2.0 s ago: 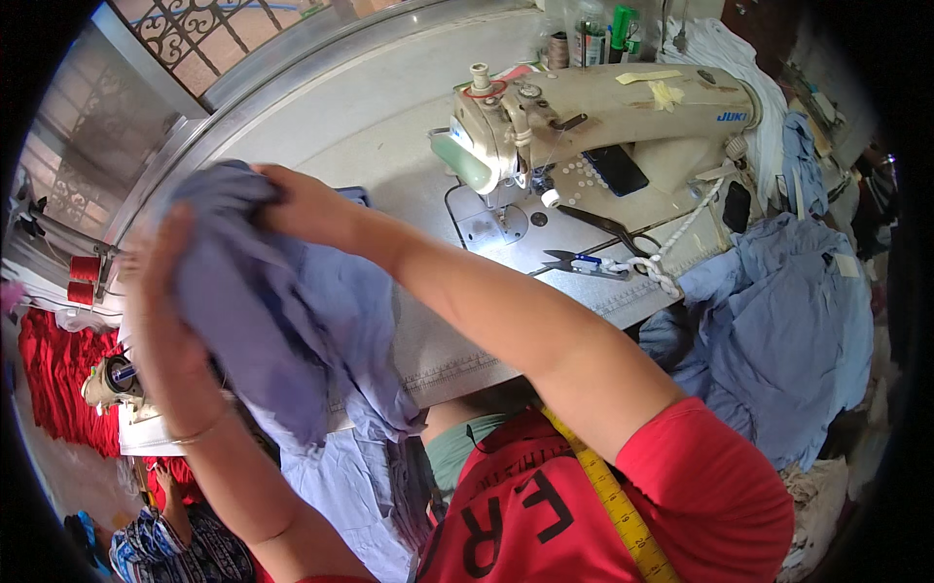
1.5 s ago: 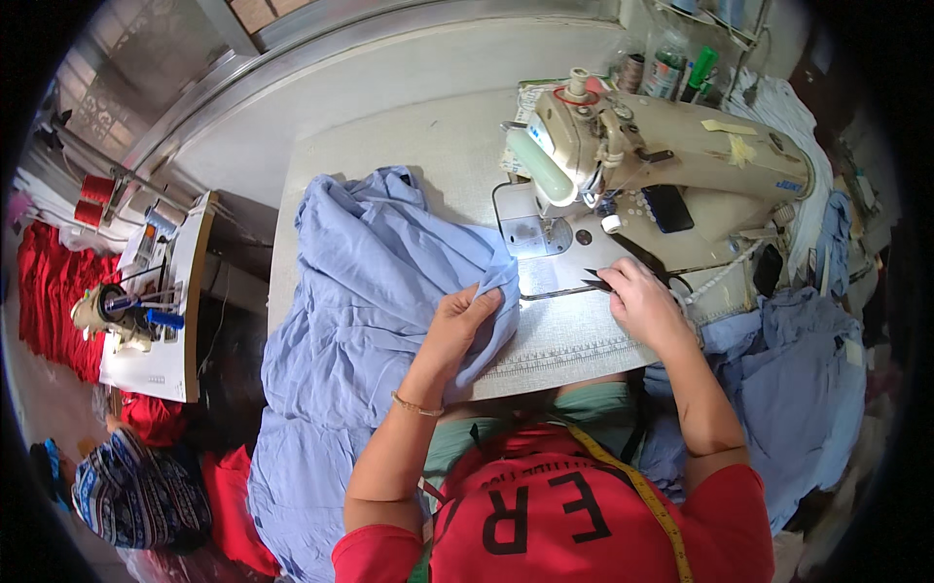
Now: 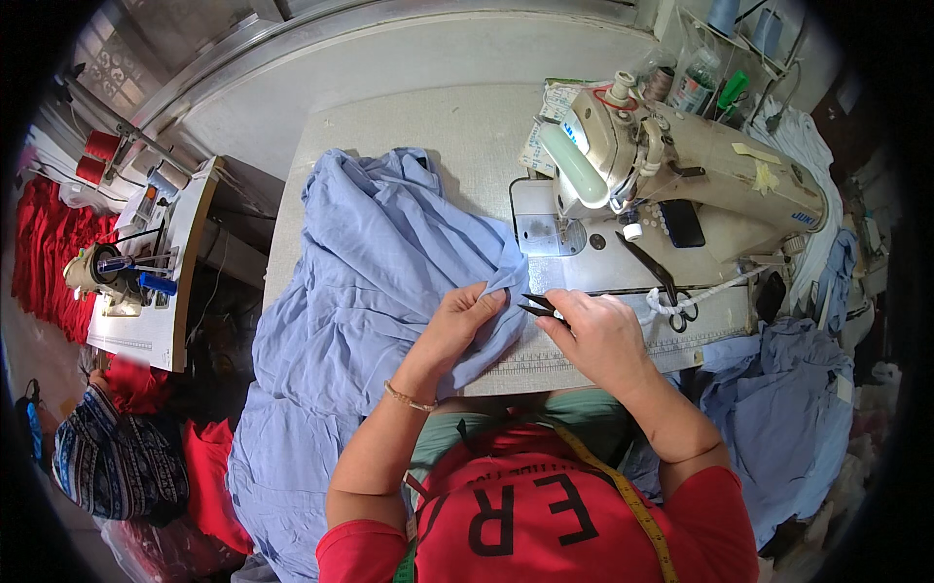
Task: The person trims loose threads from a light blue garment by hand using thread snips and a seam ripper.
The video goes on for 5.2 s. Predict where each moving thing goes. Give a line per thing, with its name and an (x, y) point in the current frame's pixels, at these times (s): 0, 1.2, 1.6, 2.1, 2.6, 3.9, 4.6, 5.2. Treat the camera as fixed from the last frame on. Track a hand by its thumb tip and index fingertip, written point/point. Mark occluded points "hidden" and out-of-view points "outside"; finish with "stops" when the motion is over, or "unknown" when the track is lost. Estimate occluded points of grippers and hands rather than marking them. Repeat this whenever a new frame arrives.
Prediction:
left hand: (502, 291)/(504, 313) (500, 300)/(507, 301) (499, 296)/(507, 296) (497, 294)/(508, 293) (489, 293)/(503, 288) (498, 296)/(509, 290) stops
right hand: (543, 324)/(554, 303) (528, 319)/(538, 301) (530, 319)/(539, 302) (528, 311)/(539, 298) (530, 318)/(543, 303) (530, 318)/(542, 298) (534, 321)/(544, 308) (525, 311)/(536, 293)

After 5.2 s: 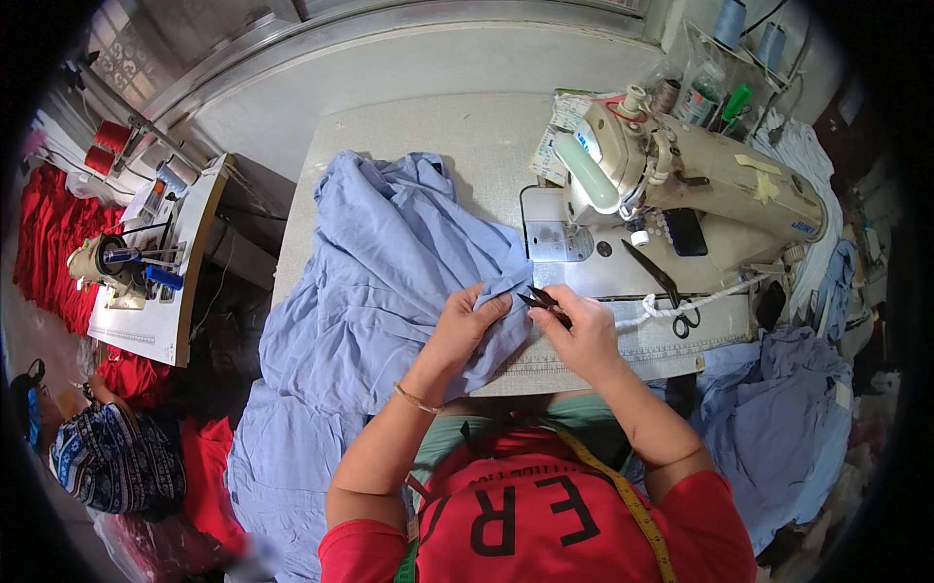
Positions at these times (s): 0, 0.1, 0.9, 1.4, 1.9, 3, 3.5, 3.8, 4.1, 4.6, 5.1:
black-bladed thread snips with blue grip: (552, 306) (554, 308) (551, 312) (545, 313) (586, 305) (553, 316) (549, 315) (545, 315) (546, 317) (542, 315) (569, 308)
right hand: (533, 314)/(545, 297) (537, 316)/(547, 299) (540, 323)/(552, 307) (538, 324)/(548, 306) (577, 283)/(569, 289) (547, 329)/(559, 316) (546, 329)/(557, 316) (540, 327)/(548, 311) (537, 326)/(546, 310) (538, 325)/(547, 312) (548, 322)/(547, 310)

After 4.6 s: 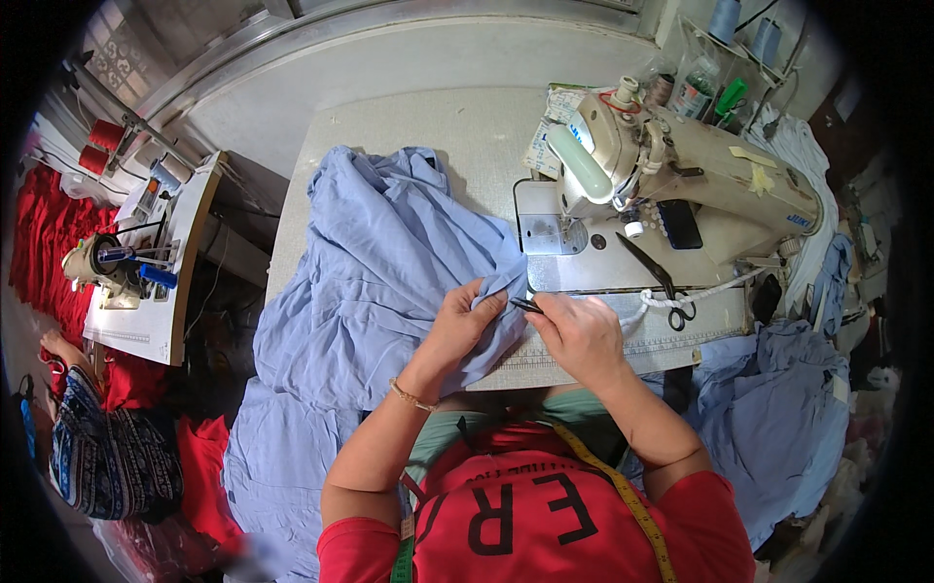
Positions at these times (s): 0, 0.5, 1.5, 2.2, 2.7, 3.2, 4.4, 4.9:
black-bladed thread snips with blue grip: (537, 308) (565, 300) (602, 316) (602, 316) (591, 315) (554, 334) (546, 328) (553, 332)
left hand: (507, 293)/(515, 293) (511, 302)/(519, 300) (513, 320)/(518, 316) (510, 318)/(514, 319) (504, 310)/(517, 313) (504, 313)/(515, 313) (504, 309)/(518, 317) (511, 343)/(514, 322)
right hand: (533, 318)/(542, 305) (543, 315)/(542, 303) (528, 331)/(539, 324) (555, 302)/(563, 301) (597, 322)/(590, 298) (531, 350)/(531, 343) (528, 335)/(535, 336) (532, 334)/(520, 332)

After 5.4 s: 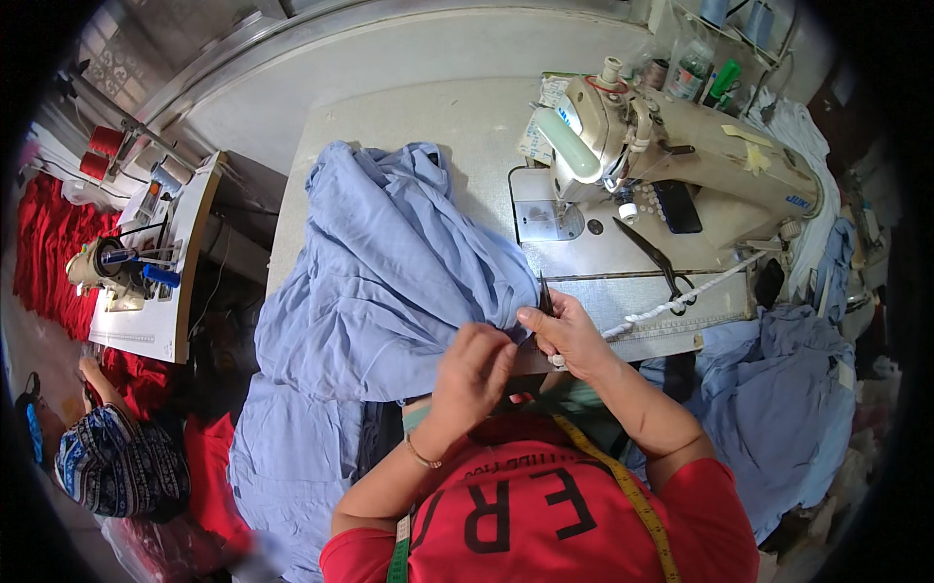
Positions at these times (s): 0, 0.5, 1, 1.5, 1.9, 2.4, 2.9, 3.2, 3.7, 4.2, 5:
light blue garment: (385, 275) (385, 278) (385, 279) (386, 279) (387, 279) (386, 279) (385, 279) (385, 279) (386, 276) (389, 276) (365, 275)
black-bladed thread snips with blue grip: (547, 310) (543, 316) (542, 319) (545, 311) (546, 312) (547, 308) (534, 321) (524, 322) (545, 300) (556, 316) (489, 300)
left hand: (509, 350)/(508, 338) (500, 323)/(496, 325) (499, 332)/(496, 324) (491, 317)/(493, 320) (507, 325)/(504, 321) (498, 315)/(498, 323) (501, 312)/(502, 319) (501, 311)/(504, 318) (495, 314)/(496, 318) (447, 292)/(443, 284) (451, 320)/(453, 305)
right hand: (519, 312)/(511, 306) (514, 321)/(506, 312) (512, 324)/(512, 321) (518, 314)/(527, 308) (517, 317)/(519, 311) (522, 316)/(533, 297) (535, 334)/(542, 316) (530, 332)/(538, 319) (517, 321)/(516, 273) (524, 332)/(515, 288) (484, 322)/(452, 278)

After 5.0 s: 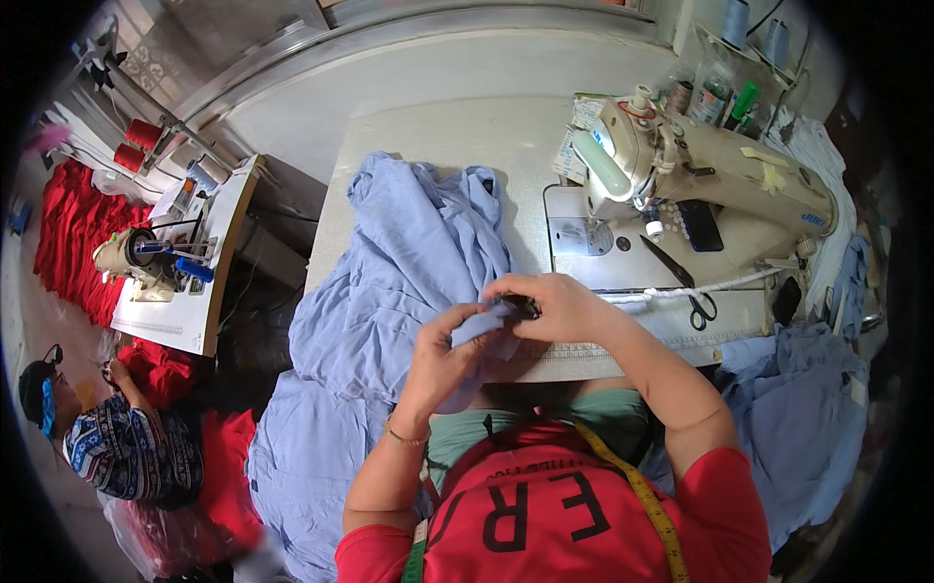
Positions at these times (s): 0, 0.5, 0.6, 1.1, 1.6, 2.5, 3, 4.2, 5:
black-bladed thread snips with blue grip: (525, 308) (551, 286) (551, 288) (555, 294) (559, 315) (574, 309) (572, 326) (616, 287) (616, 287)
left hand: (487, 326)/(490, 312) (493, 295)/(506, 297) (497, 298)/(509, 299) (503, 305)/(516, 298) (513, 308)/(524, 303) (515, 309)/(525, 306) (517, 308)/(525, 307) (497, 372)/(523, 339) (493, 313)/(493, 299)
right hand: (519, 329)/(490, 286) (519, 301)/(517, 284) (517, 309)/(517, 291) (526, 286)/(521, 295) (537, 317)/(539, 305) (547, 311)/(553, 298) (554, 321)/(550, 316) (536, 303)/(523, 302) (536, 313)/(523, 308)

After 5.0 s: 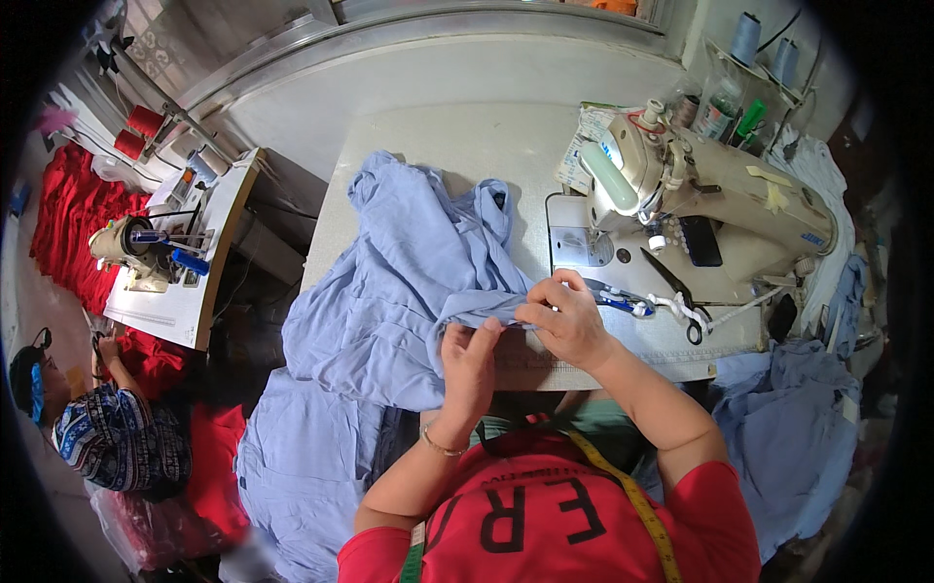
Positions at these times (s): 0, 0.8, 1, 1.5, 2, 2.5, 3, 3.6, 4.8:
left hand: (492, 321)/(492, 307) (498, 315)/(503, 303) (499, 315)/(505, 303) (502, 318)/(509, 308) (507, 324)/(510, 317) (504, 320)/(510, 315) (505, 321)/(511, 318) (503, 322)/(509, 317) (488, 316)/(493, 311)
right hand: (535, 322)/(522, 317) (510, 302)/(510, 295) (516, 307)/(512, 296) (522, 316)/(522, 310) (523, 318)/(526, 315) (522, 321)/(526, 315) (526, 314)/(529, 311) (520, 322)/(520, 313) (530, 322)/(532, 300)

